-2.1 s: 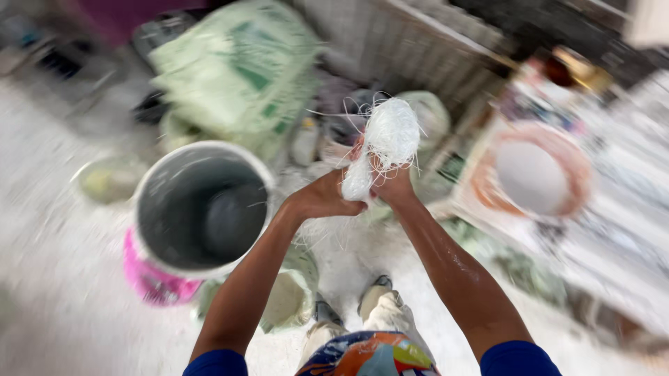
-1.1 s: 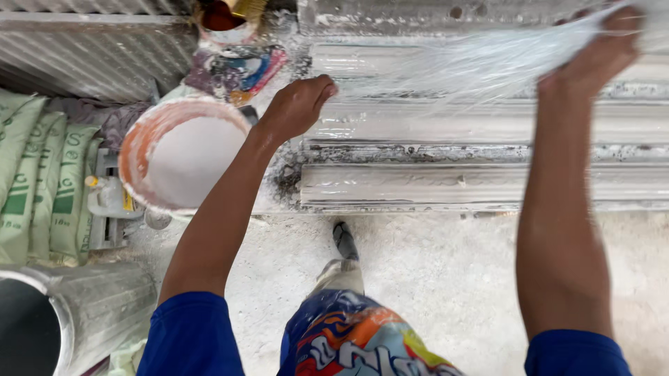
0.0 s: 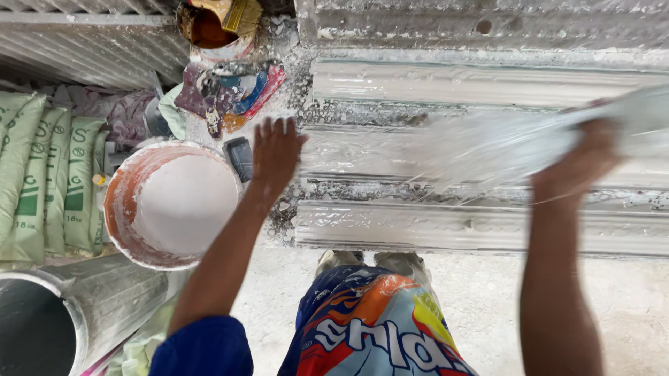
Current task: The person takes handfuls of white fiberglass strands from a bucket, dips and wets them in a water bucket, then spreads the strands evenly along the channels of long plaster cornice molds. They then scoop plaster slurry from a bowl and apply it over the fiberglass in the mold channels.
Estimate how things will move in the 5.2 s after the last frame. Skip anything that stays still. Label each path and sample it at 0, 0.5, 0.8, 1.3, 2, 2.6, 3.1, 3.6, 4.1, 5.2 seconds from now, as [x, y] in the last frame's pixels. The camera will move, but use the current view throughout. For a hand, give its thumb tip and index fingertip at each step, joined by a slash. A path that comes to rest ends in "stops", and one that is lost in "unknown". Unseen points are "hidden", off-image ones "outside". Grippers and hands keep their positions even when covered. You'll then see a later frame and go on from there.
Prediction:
bundle of white fiberglass strands: [570, 134] [589, 122] [504, 142] [566, 139] outside outside outside outside outside outside
left hand: [312, 145]/[300, 132] [300, 142]/[294, 136] [395, 167]/[394, 156] [415, 166]/[405, 158] [492, 170]/[494, 166] [515, 165]/[507, 164] [566, 172]/[563, 168] [606, 172]/[608, 167] outside outside
right hand: [607, 115]/[605, 100] [620, 116]/[620, 111] [547, 143]/[539, 118] [594, 125]/[631, 105] outside outside outside outside outside outside

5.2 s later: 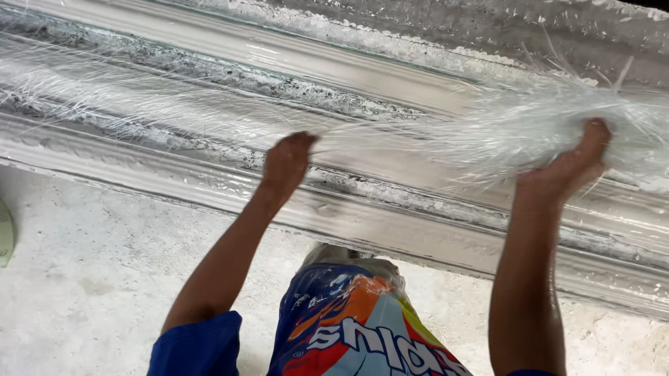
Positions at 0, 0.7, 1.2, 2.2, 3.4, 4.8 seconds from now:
bundle of white fiberglass strands: [565, 127] [553, 185] [579, 190] outside outside outside
left hand: [302, 141]/[316, 133] [393, 174]/[388, 156] [434, 180]/[429, 165] [489, 191]/[476, 177] [624, 245]/[616, 242] [657, 231]/[646, 219]
right hand: [584, 133]/[570, 133] [574, 186]/[566, 181] [588, 187]/[582, 182] outside outside outside

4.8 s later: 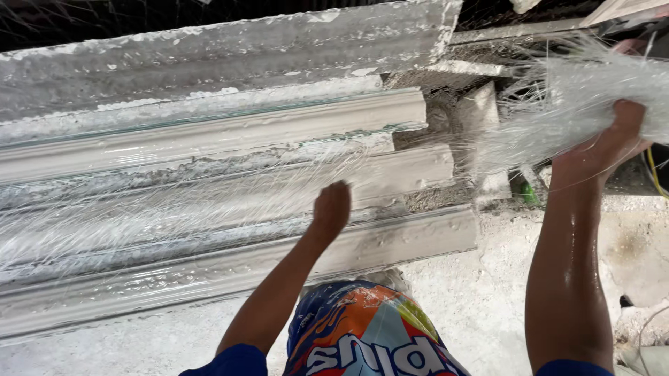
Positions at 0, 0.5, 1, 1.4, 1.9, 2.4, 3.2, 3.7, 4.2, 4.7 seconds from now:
bundle of white fiberglass strands: [591, 104] [607, 100] [569, 118] [643, 128] [629, 101] [465, 106] [22, 193] outside outside outside
left hand: [351, 187]/[345, 179] [380, 180]/[379, 181] [441, 176]/[438, 178] [392, 175]/[377, 163] [381, 176]/[376, 180] [210, 184]/[203, 187] outside outside outside outside
right hand: [615, 108]/[609, 92] [649, 111]/[632, 105] [573, 122]/[566, 124] [657, 128]/[651, 111] outside/[665, 85] [501, 92]/[482, 92] [12, 185]/[5, 174] outside outside outside

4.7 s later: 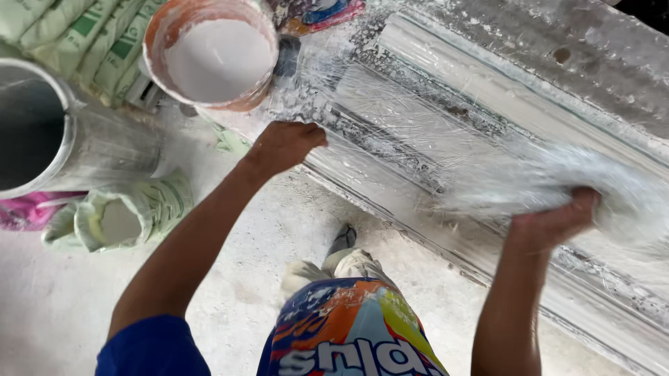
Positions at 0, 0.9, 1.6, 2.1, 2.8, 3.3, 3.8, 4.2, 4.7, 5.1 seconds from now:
bundle of white fiberglass strands: [565, 186] [567, 266] [560, 283] [586, 274] [647, 261] outside [666, 337] [606, 329] outside outside
left hand: [321, 142]/[318, 139] [301, 139]/[302, 127] [303, 154]/[305, 136] [319, 151]/[323, 148] [351, 179]/[348, 172] [404, 220]/[408, 219] [463, 266]/[466, 266] [507, 313]/[509, 302] [540, 296]/[538, 276] [558, 312]/[560, 309]
right hand: [599, 196]/[581, 174] [578, 282]/[584, 264] [577, 307]/[569, 278] [574, 280]/[586, 264] outside outside outside [621, 350]/[611, 320] outside outside

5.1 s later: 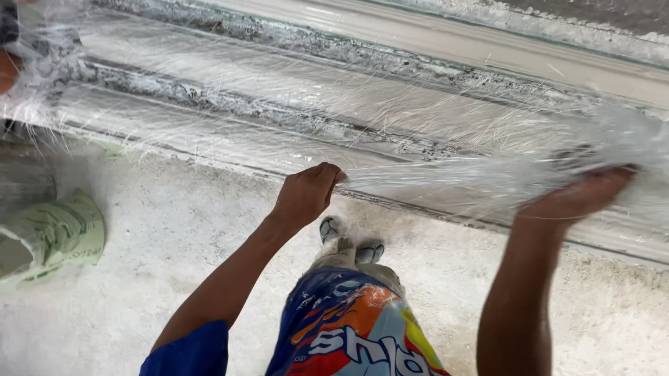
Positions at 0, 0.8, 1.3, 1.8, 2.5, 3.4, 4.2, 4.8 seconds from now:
bundle of white fiberglass strands: [575, 167] outside [665, 180] [575, 184] outside outside outside outside
left hand: [335, 181]/[336, 178] [352, 175]/[352, 174] [284, 164]/[288, 163] [357, 164]/[343, 139] [452, 211]/[437, 181] [548, 242]/[553, 242] [571, 236]/[568, 229] [593, 243]/[590, 231]
right hand: [612, 167]/[597, 144] outside [664, 164]/[656, 162] [604, 211]/[592, 192] outside outside outside outside

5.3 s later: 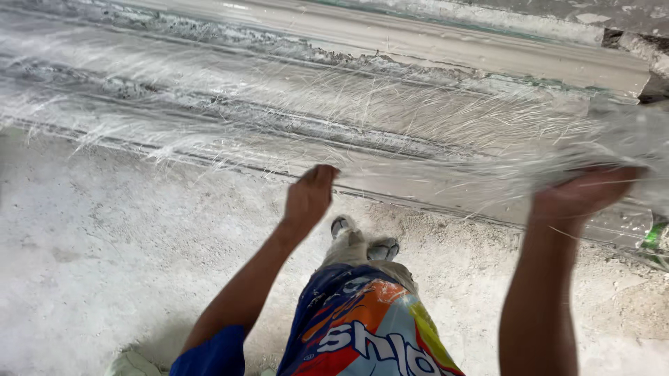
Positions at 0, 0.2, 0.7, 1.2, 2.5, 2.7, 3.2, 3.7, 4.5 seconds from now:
bundle of white fiberglass strands: [596, 155] [554, 186] outside outside outside outside outside outside outside
left hand: [328, 178]/[329, 175] [344, 179]/[336, 162] [365, 183]/[363, 169] [415, 205]/[424, 197] [522, 215]/[510, 218] [568, 236]/[560, 216] [582, 216]/[562, 201] [639, 245]/[633, 243] [655, 256]/[649, 248]
right hand: [631, 169]/[599, 139] [563, 186]/[541, 165] outside/[663, 185] outside outside outside outside outside outside

